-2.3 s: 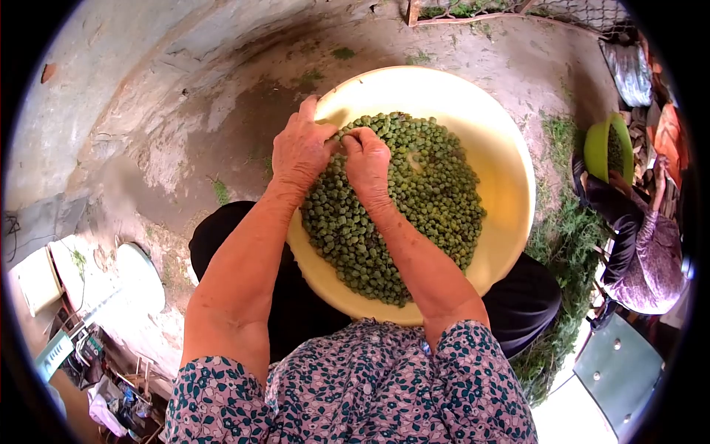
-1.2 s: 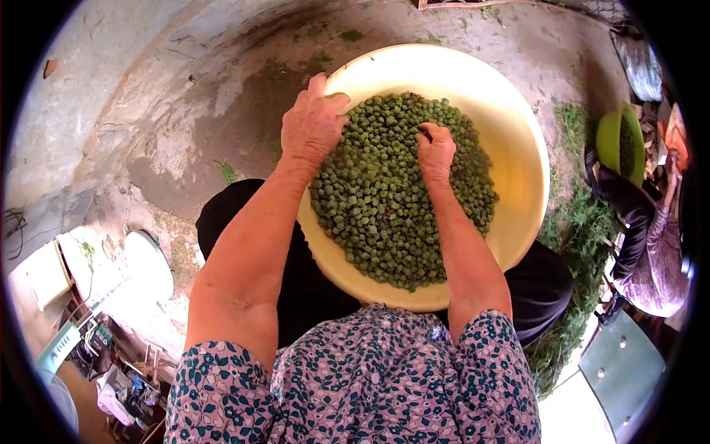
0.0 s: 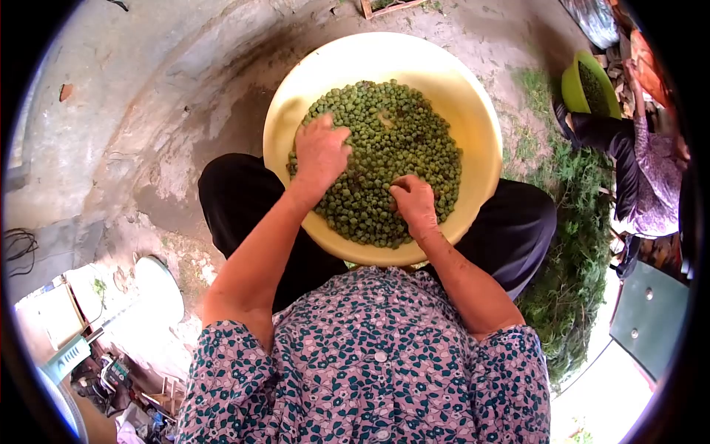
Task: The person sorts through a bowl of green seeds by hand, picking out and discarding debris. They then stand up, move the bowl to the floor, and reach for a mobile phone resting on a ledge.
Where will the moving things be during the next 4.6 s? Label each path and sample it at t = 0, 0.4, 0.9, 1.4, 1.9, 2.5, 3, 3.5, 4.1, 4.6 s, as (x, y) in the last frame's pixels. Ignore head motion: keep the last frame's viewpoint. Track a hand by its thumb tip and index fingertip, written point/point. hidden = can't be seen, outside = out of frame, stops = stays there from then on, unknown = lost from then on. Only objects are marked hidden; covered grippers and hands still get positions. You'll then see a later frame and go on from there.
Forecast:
pile of green seeds: (379, 162) (377, 163) (379, 160) (382, 159) (375, 159) (394, 160) (394, 160) (384, 162) (375, 161) (373, 160)
left hand: (344, 143)/(341, 135) (369, 244)/(372, 231) (377, 233)/(391, 222) (404, 173)/(402, 163) (424, 157)/(421, 148) (493, 124)/(490, 120) (487, 125)/(479, 124) (347, 161)/(325, 146) (315, 135)/(305, 142) (334, 105)/(323, 114)
right hand: (393, 188)/(393, 183) (450, 182)/(449, 170) (532, 137)/(528, 128) (537, 131)/(533, 121) (550, 131)/(543, 123) (494, 140)/(495, 119) (485, 146)/(484, 129) (498, 139)/(499, 118) (502, 138)/(500, 123) (505, 133)/(503, 117)

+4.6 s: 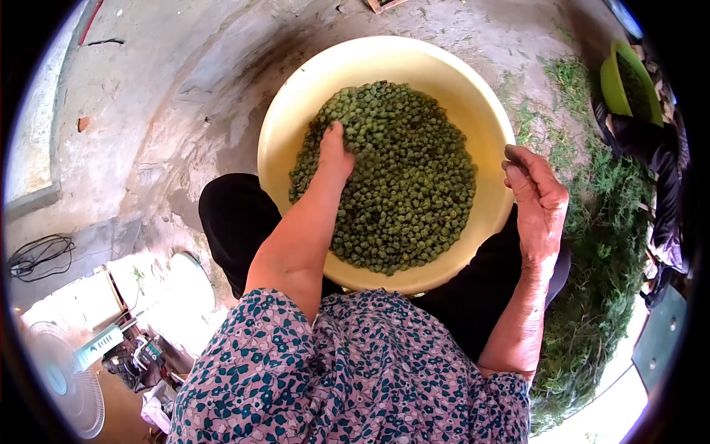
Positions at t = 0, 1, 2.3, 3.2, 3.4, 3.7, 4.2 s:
pile of green seeds: (384, 176) (382, 179) (385, 176) (379, 173) (379, 174) (382, 178) (354, 190)
left hand: (336, 122)/(330, 128) (338, 174)/(330, 174) (391, 156)/(372, 152) (431, 151)/(409, 153) (431, 141)/(415, 146) (388, 103)/(391, 103) (356, 141)/(353, 134)

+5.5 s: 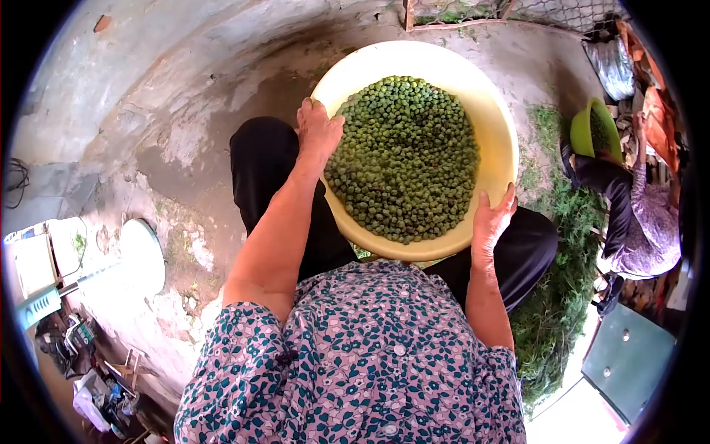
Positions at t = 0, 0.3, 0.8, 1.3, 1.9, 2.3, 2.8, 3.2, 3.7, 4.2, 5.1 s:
large yellow plastic basin: (414, 151) (413, 151) (415, 148) (416, 125) stops
pile of green seeds: (402, 159) (402, 159) (402, 159) (402, 159) (402, 159) (402, 159) (407, 130) stops
small dark withered seed cluster: hidden hidden hidden hidden hidden hidden hidden hidden (453, 77) (451, 64) (460, 57)
left hand: (339, 118)/(320, 105) (337, 118)/(317, 102) (328, 113)/(313, 99) (330, 113)/(322, 97) (340, 120)/(338, 108) (378, 75)/(375, 68) (386, 24)/(386, 27) (405, 17)/(406, 20) (451, 67)/(452, 76) (438, 55)/(445, 59) (435, 37)/(439, 44)
right hand: (483, 193)/(512, 183) (486, 205)/(507, 203) (490, 204)/(495, 196) (510, 164)/(519, 157) (493, 160)/(496, 147) (447, 155)/(450, 144) (423, 152)/(424, 140) (411, 154)/(407, 143) (458, 82)/(453, 72) (464, 65)/(455, 58) (460, 62)/(457, 47)

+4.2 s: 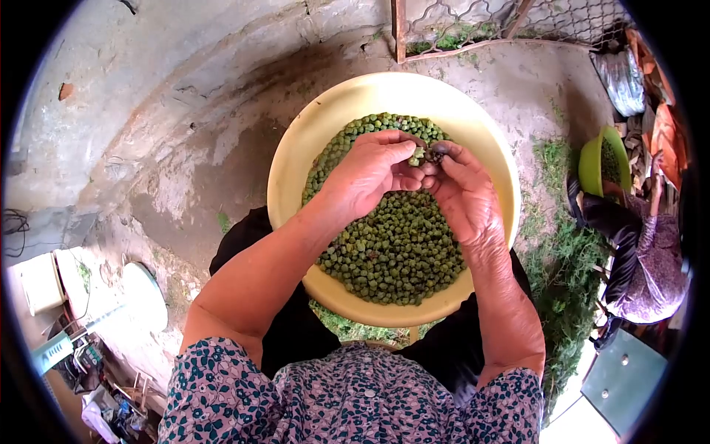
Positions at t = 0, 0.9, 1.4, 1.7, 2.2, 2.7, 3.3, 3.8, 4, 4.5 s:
left hand: (414, 145)/(424, 148) (408, 123)/(414, 130) (425, 145)/(427, 149) (424, 149)/(426, 155) (424, 148)/(427, 151) (427, 149)/(429, 154) (430, 167)/(428, 164) (429, 168)/(424, 172) (429, 164)/(426, 167) (433, 156)/(432, 157)
right hand: (448, 157)/(436, 147) (441, 160)/(440, 132) (432, 162)/(438, 134) (438, 158)/(433, 148) (456, 147)/(447, 138) (446, 152)/(441, 143) (445, 154)/(432, 155) (454, 159)/(439, 161) (452, 156)/(440, 153) (446, 153)/(440, 150)

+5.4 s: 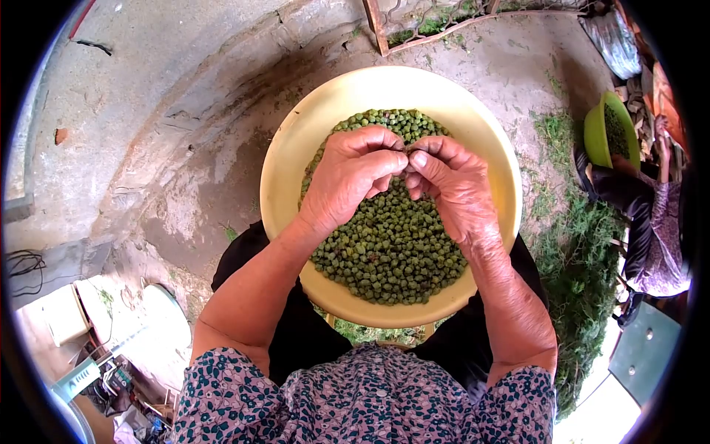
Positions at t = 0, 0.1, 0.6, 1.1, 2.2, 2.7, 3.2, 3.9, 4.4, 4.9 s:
small dark withered seed cluster: (407, 153) (407, 153) (411, 151) (412, 153) (411, 146) (390, 155) hidden hidden hidden hidden
left hand: (402, 159)/(403, 159) (401, 157)/(402, 158) (400, 153)/(403, 155) (401, 157)/(403, 156) (397, 136)/(412, 148) (387, 157)/(398, 148) (394, 184)/(405, 172) (443, 283)/(463, 269) (430, 214)/(444, 204) (379, 182)/(390, 178)
right hand: (416, 154)/(412, 152) (417, 153)/(410, 152) (428, 144)/(411, 148) (426, 149)/(415, 149) (425, 154)/(420, 141) (450, 145)/(443, 128) (507, 137)/(502, 124) (541, 138)/(540, 130) (539, 134)/(533, 125) (542, 141)/(536, 132)

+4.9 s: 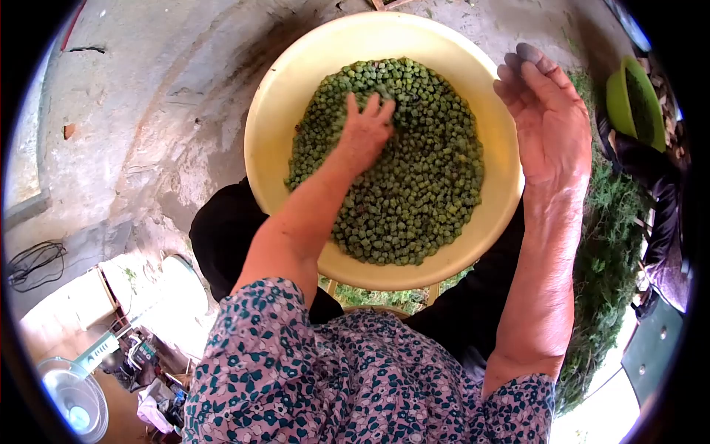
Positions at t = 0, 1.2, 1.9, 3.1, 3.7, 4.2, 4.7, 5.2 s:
left hand: (372, 135)/(385, 130) (369, 166)/(369, 158) (317, 135)/(318, 120) (381, 144)/(376, 150) (412, 132)/(426, 139) (319, 57)/(348, 72) (362, 163)/(356, 158) (394, 169)/(386, 165)

